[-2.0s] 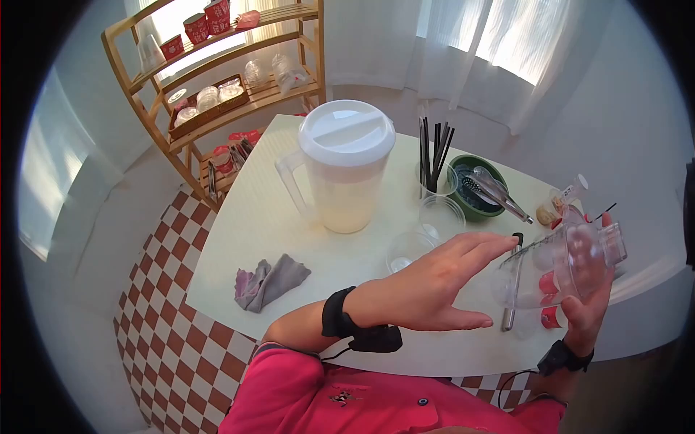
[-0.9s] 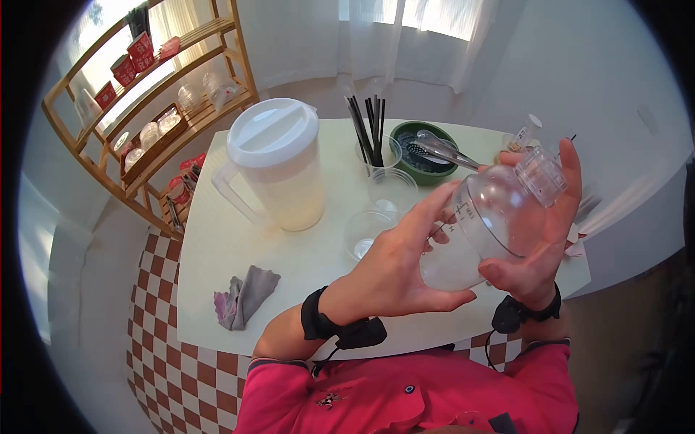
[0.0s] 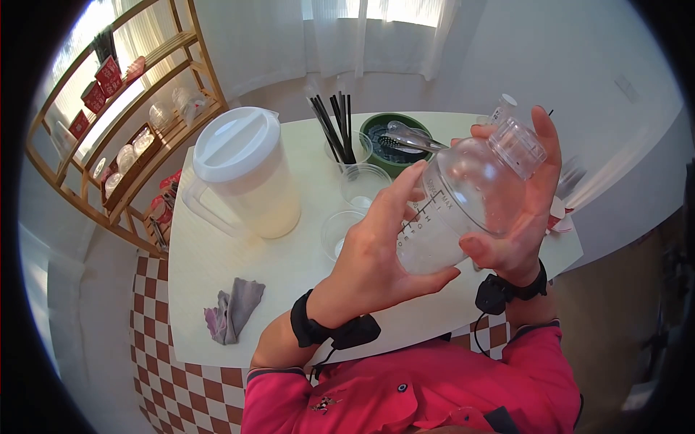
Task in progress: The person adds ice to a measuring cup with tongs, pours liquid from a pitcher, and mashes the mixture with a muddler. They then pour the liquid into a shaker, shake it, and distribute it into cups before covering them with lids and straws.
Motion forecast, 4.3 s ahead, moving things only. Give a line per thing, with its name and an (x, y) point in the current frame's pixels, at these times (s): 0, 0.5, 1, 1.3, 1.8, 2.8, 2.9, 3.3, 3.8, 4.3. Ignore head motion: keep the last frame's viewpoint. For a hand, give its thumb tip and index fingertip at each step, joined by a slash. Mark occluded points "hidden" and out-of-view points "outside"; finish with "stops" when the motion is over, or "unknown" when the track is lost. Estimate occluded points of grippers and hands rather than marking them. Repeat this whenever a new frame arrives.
clear measuring shaker cup: (434, 225) (440, 235) (449, 234) (410, 212) (374, 209) (367, 208) (348, 209) (288, 179) (273, 167) (281, 166)
clear domed shaker lid: (489, 179) (500, 186) (527, 160) (540, 169) hidden hidden hidden (460, 200) stops
left hand: (451, 275)/(420, 160) (451, 285)/(425, 165) (444, 308)/(421, 163) (425, 295)/(353, 139) (413, 284)/(376, 169) (383, 272)/(303, 123) (379, 264)/(287, 118) (342, 245)/(222, 114) (333, 245)/(215, 117) (345, 246)/(229, 116)
right hand: (461, 243)/(529, 109) (471, 276)/(561, 115) (558, 268)/(557, 87) (572, 174)/(540, 127) (472, 245)/(459, 208) (458, 227)/(429, 195) (461, 227)/(433, 193) (441, 156)/(435, 125) (431, 145)/(435, 136) (425, 155)/(427, 141)

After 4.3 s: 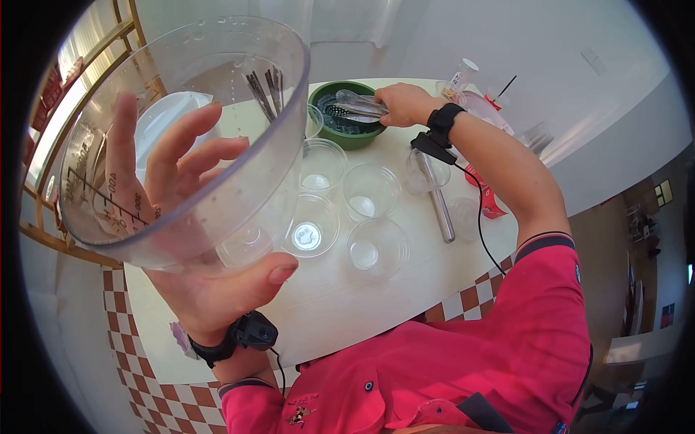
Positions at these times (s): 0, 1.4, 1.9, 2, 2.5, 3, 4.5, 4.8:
clear measuring shaker cup: (201, 163) (267, 148) (296, 137) (303, 140) (312, 156) (273, 144) (278, 140) (284, 140)
perforated metal tongs: (366, 110) (366, 97) (379, 40) (366, 67) (376, 87) (369, 100) (367, 99) (375, 71)
translucent ice cube: hidden hidden (334, 49) (318, 86) (277, 204) (259, 195) (262, 190) (264, 191)
left hand: (303, 273)/(140, 104) (311, 213)/(218, 94) (321, 192)/(258, 100) (322, 196)/(264, 95) (318, 210)/(278, 96) (297, 201)/(226, 93) (304, 190)/(234, 87) (307, 187)/(243, 91)
right hand: (383, 123)/(384, 109) (373, 102)/(378, 99) (413, 70)/(404, 72) (417, 91)/(404, 83) (425, 105)/(405, 83) (381, 110)/(381, 99) (380, 108)/(382, 101) (395, 85)/(395, 81)

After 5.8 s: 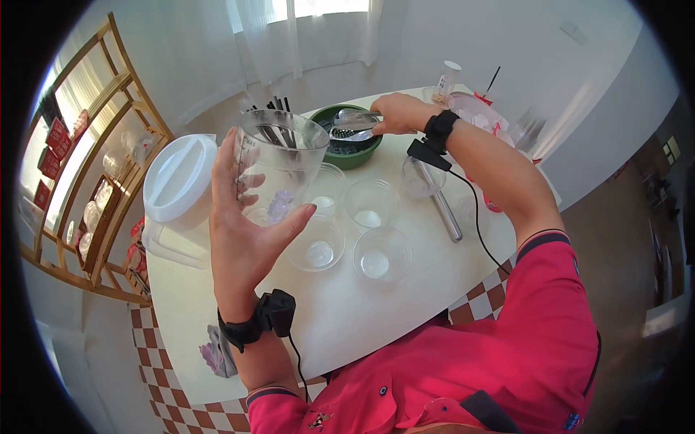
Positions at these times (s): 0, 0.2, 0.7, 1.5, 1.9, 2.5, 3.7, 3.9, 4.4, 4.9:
clear measuring shaker cup: (279, 168) (277, 169) (280, 171) (311, 193) (304, 214) (300, 222) (301, 227) (301, 228) (345, 175) (428, 100)
perforated metal tongs: (359, 123) (353, 126) (364, 100) (450, 90) (449, 92) (444, 99) (449, 101) (447, 103) (452, 94) (471, 71)
translucent ice cube: (277, 210) (282, 210) (291, 212) hidden hidden hidden hidden hidden hidden hidden
lemon slice: hidden hidden hidden hidden hidden hidden hidden hidden (437, 101) (447, 71)
left hand: (309, 209)/(231, 131) (308, 213)/(233, 132) (309, 219)/(235, 137) (362, 233)/(259, 165) (351, 257)/(253, 187) (347, 260)/(251, 200) (350, 260)/(251, 206) (347, 263)/(251, 206) (376, 221)/(299, 145) (438, 128)/(405, 77)
right hand: (376, 133)/(378, 120) (372, 134)/(374, 126) (379, 116)/(376, 102) (461, 94)/(464, 86) (464, 95)/(463, 86) (458, 103)/(457, 94) (466, 101)/(459, 94) (464, 101)/(456, 93) (468, 94)/(467, 91) (489, 77)/(486, 74)

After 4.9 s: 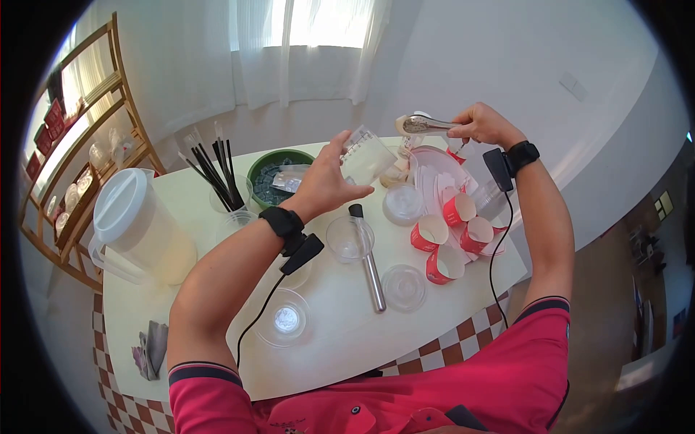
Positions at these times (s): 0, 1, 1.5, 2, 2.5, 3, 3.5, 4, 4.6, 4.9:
clear measuring shaker cup: (365, 158) (161, 209) (128, 312) (169, 376) (204, 358) (207, 350) (210, 354) stops
clear domed shaker lid: (349, 240) (349, 240) (349, 240) (349, 240) (349, 240) (349, 240) (349, 240) (316, 225) (332, 223) (328, 231)
perforated metal tongs: (432, 126) (321, 166) (294, 176) (308, 179) stops
steel muddler with black tip: (368, 258) (368, 258) (368, 258) (369, 259) (368, 252) (409, 208) (478, 195) (346, 208) (368, 222) (370, 245)
lemon slice: (403, 125) (185, 234) (196, 298) (208, 337) (218, 362) (222, 355) (226, 349) stops
left hand: (370, 191)/(346, 131) (202, 250)/(126, 173) (175, 354)/(97, 275) (212, 396)/(142, 343) (236, 383)/(180, 338) (241, 376)/(183, 334) stops
right hand: (450, 134)/(450, 131) (330, 177)/(336, 162) (299, 178)/(308, 159) (384, 304)/(374, 295) (376, 287)/(363, 281) (411, 232)/(415, 213) (446, 196)/(454, 180) (322, 222)/(319, 209) (341, 239)/(349, 227) (346, 259)/(354, 248)

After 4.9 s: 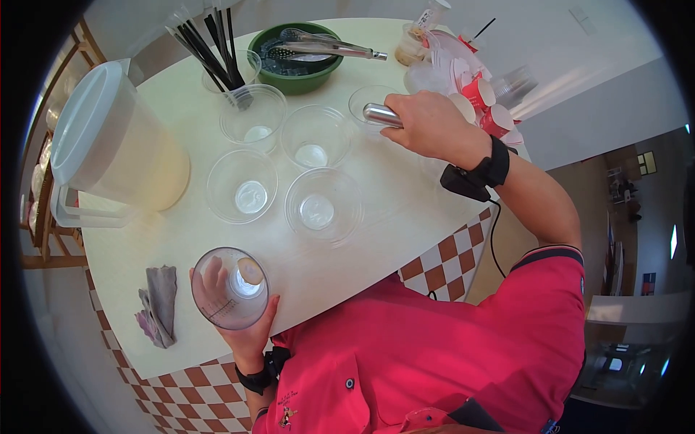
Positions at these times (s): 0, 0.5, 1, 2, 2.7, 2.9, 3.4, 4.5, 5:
clear measuring shaker cup: (232, 286) (231, 287) (227, 290) (229, 290) (225, 300) (232, 292) (233, 291) (238, 289) (241, 275)
steel muddler with black tip: (400, 119) (379, 123) (472, 192) (470, 186) (205, 392) outside (186, 425) (236, 344) (235, 416)
lemon slice: (250, 270) (250, 271) hidden hidden (223, 306) (230, 303) hidden hidden hidden
clear plastic cup lid: hidden hidden (453, 191) (443, 160) hidden hidden hidden (443, 164) (443, 164)
left hand: (273, 297)/(194, 268) (275, 297)/(195, 267) (272, 296)/(190, 268) (270, 297)/(194, 265) (285, 315)/(175, 268) (279, 305)/(197, 258) (276, 303)/(218, 269) (278, 296)/(213, 256) (275, 293)/(211, 250)
right hand: (388, 130)/(396, 118) (370, 131)/(376, 120) (457, 204)/(465, 184) (459, 185)/(466, 176) outside/(416, 418) outside/(234, 419) (217, 406)/(223, 395) (221, 338)/(238, 332) (205, 416)/(213, 402)

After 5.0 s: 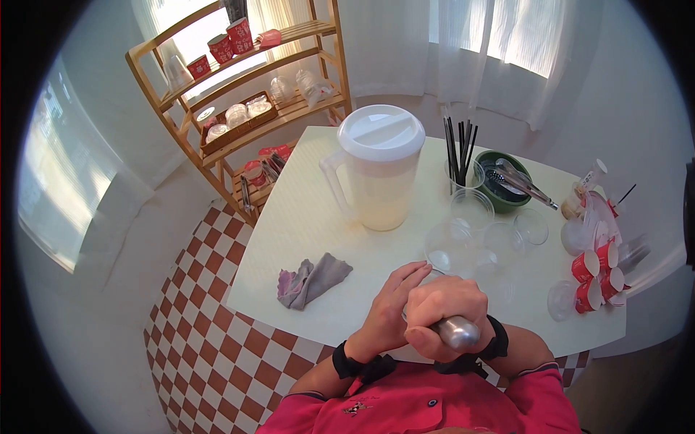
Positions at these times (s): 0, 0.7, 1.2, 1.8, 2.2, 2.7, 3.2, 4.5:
clear measuring shaker cup: (429, 295) (428, 294) (426, 293) (429, 289) (425, 289) (425, 290) (436, 283) (418, 296)
steel muddler with black tip: (450, 328) (448, 314) (473, 316) (467, 332) (467, 319) (479, 314) (444, 336) (469, 297)
right hand: (402, 332)/(412, 329) (407, 316)/(418, 313) (438, 329)/(447, 328) (425, 337)/(435, 334) (430, 314)/(441, 312) (441, 320)/(447, 318) (402, 331)/(412, 328) (437, 292)/(435, 293)

